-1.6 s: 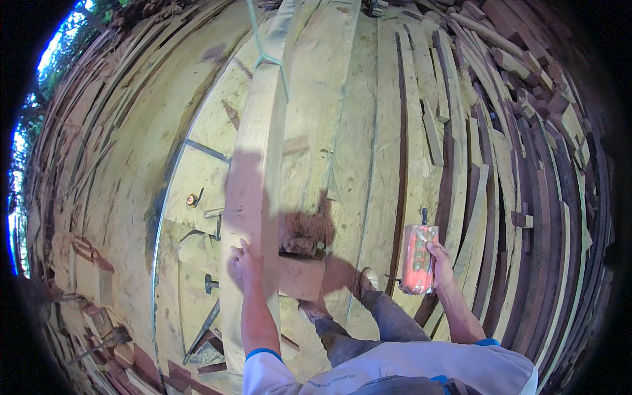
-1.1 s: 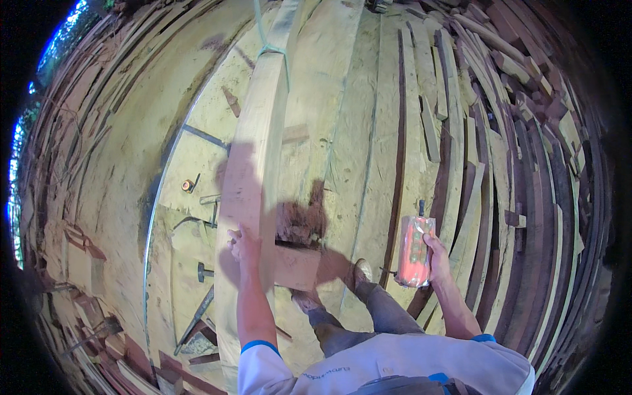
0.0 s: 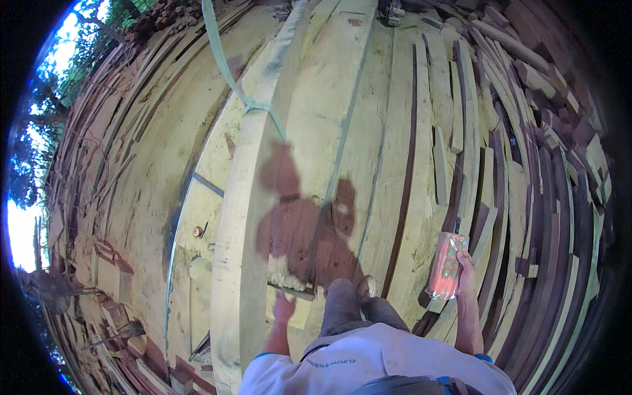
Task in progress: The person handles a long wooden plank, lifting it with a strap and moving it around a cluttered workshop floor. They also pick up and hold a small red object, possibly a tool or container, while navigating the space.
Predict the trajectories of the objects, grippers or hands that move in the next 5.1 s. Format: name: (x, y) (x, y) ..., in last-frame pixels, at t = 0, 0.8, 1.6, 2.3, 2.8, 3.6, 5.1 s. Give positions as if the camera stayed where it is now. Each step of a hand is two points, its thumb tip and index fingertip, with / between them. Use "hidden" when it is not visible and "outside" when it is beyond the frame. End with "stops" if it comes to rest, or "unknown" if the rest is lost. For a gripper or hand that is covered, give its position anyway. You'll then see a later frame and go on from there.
red remote control in plastic wrap: (447, 266) (397, 104) (357, 42) (328, 86) (334, 101) (331, 107) (331, 107)
green lifting strap: (249, 103) (232, 52) (247, 90) (260, 121) (262, 121) (240, 147) (266, 124)
left hand: (295, 298)/(279, 289) (231, 50)/(224, 48) unknown
right hand: (456, 254)/(451, 250) (403, 95)/(398, 94) (355, 38)/(352, 41) (323, 84)/(322, 89) (328, 100)/(327, 103) (290, 94)/(283, 94) (242, 110)/(244, 108)

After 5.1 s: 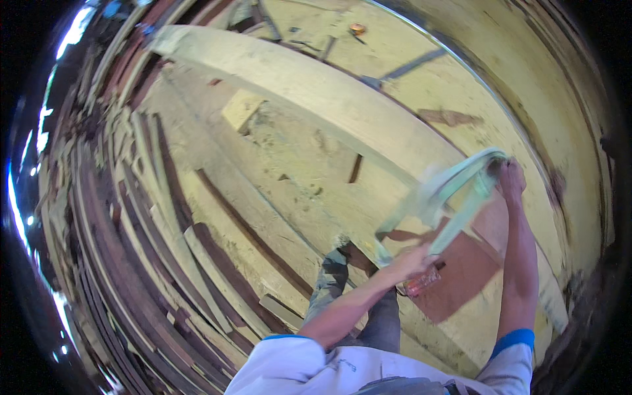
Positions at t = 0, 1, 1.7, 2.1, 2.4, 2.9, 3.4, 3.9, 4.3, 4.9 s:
green lifting strap: (452, 188) (431, 210) (445, 205) (398, 228) (321, 277) (284, 217) (278, 238) (294, 243) (295, 247) (296, 232)
left hand: (433, 259)/(429, 250) (429, 213)/(419, 203) (441, 215)/(435, 212) (376, 235)/(374, 232) (190, 280)/(196, 280) (178, 303)/(184, 302) (222, 293)/(227, 298) (282, 313)/(289, 316) (281, 316)/(287, 319) (262, 290)/(268, 291)
right hand: (492, 164)/(494, 170) (408, 247)/(407, 248) (475, 186)/(481, 178) (509, 167)/(512, 167) (488, 159)/(495, 150) (464, 190)/(472, 175) (468, 188)/(478, 173) (474, 185)/(480, 176) (474, 184)/(480, 183) (468, 187)/(476, 184)

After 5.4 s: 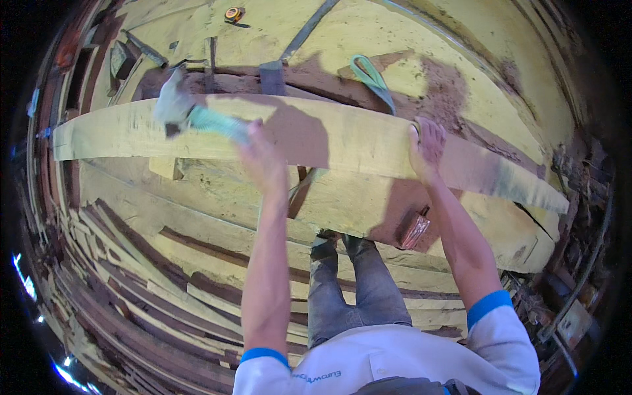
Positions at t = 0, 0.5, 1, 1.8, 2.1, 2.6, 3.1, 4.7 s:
green lifting strap: (222, 124) (245, 129) (253, 130) (262, 133) (248, 123) (252, 106) stops
long wooden beam: (316, 133) (303, 190) (304, 191) (313, 173) (307, 183) (294, 181) (293, 174) (290, 176)
left hand: (261, 133)/(257, 132) (291, 113)/(274, 106) (296, 118)/(278, 108) (299, 112)/(280, 104) (296, 114)/(277, 106) (286, 108)/(268, 104) (279, 107)/(260, 104) (279, 107)/(258, 105)
right hand: (413, 131)/(419, 120) (409, 143)/(416, 129) (411, 146)/(417, 133) (412, 142)/(418, 130) (410, 147)/(415, 132) (400, 145)/(408, 132) (397, 139)/(409, 127) (395, 141)/(408, 128)

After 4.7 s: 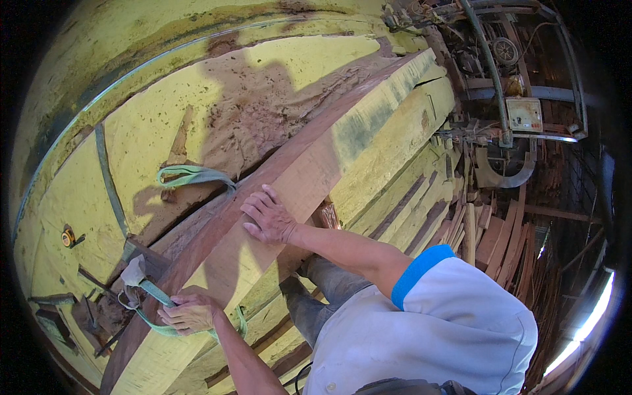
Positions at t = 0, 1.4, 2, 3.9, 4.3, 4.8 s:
green lifting strap: (156, 308) (216, 339) stops
long wooden beam: (219, 269) (206, 300) (198, 273) (206, 293) (201, 305) (201, 293)
left hand: (171, 297)/(162, 307) (207, 300)/(186, 318) (298, 324)/(289, 328) (186, 296)/(172, 312) stops
right hand: (248, 225)/(245, 208) (245, 199)/(242, 184) (244, 196)/(239, 181) (251, 202)/(249, 184) unknown

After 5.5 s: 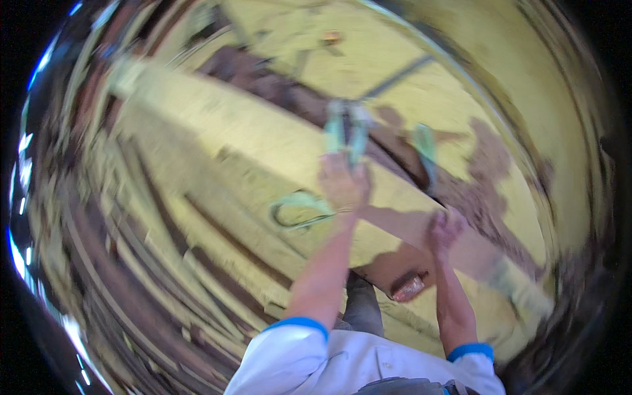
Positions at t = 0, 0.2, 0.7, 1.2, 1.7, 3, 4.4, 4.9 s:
green lifting strap: (316, 202) (316, 202) (316, 202) (316, 202) (316, 202) (329, 157) (415, 201) (363, 277)
long wooden beam: (360, 188) (375, 197) (387, 199) (387, 199) (355, 186) (370, 193) stops
left hand: (358, 167)/(337, 153) (351, 163)/(332, 149) (347, 155)/(326, 144) (349, 157)/(329, 144) (358, 166)/(335, 151) (349, 170)/(335, 155) (383, 188)/(371, 173) (391, 259)/(397, 240)
right hand: (437, 214)/(446, 207) (426, 213)/(439, 208) (429, 207)/(441, 203) (429, 207)/(441, 203) (436, 214)/(448, 206) (421, 158)/(435, 145) (507, 150)/(504, 154) (422, 174)/(420, 166)

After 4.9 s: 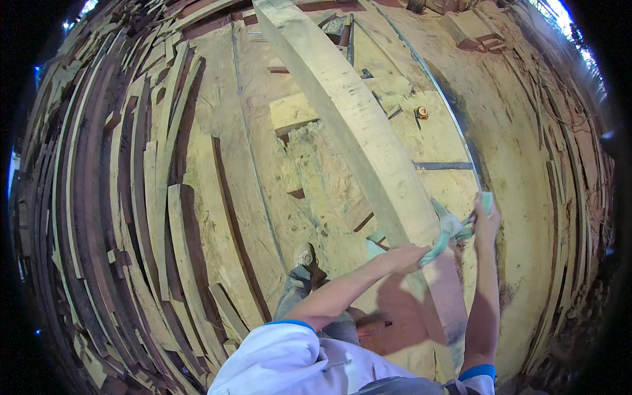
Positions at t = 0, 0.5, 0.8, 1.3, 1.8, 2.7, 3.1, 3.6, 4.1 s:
red remote control in plastic wrap: (370, 329) (370, 329) (370, 329) (370, 329) (370, 329) (371, 328) (363, 326) (406, 356) (507, 304)
green lifting strap: (449, 229) (428, 238) (425, 251) (465, 214) (468, 223) (426, 215) (419, 207) (432, 230) (457, 212)
left hand: (420, 263)/(426, 252) (418, 259)/(420, 253) (410, 263)/(413, 250) (359, 236)/(357, 226) (453, 226)/(447, 222) (445, 219)/(436, 210) (441, 215)/(432, 206) (435, 225)/(436, 217) (439, 239)/(438, 227)
right hand: (477, 200)/(473, 199) (437, 260)/(431, 252) (438, 255)/(438, 246) (500, 206)/(502, 195) (492, 225)/(503, 204) (360, 325)/(369, 332) (362, 320)/(372, 333) (414, 354)/(414, 342) (511, 299)/(490, 300)

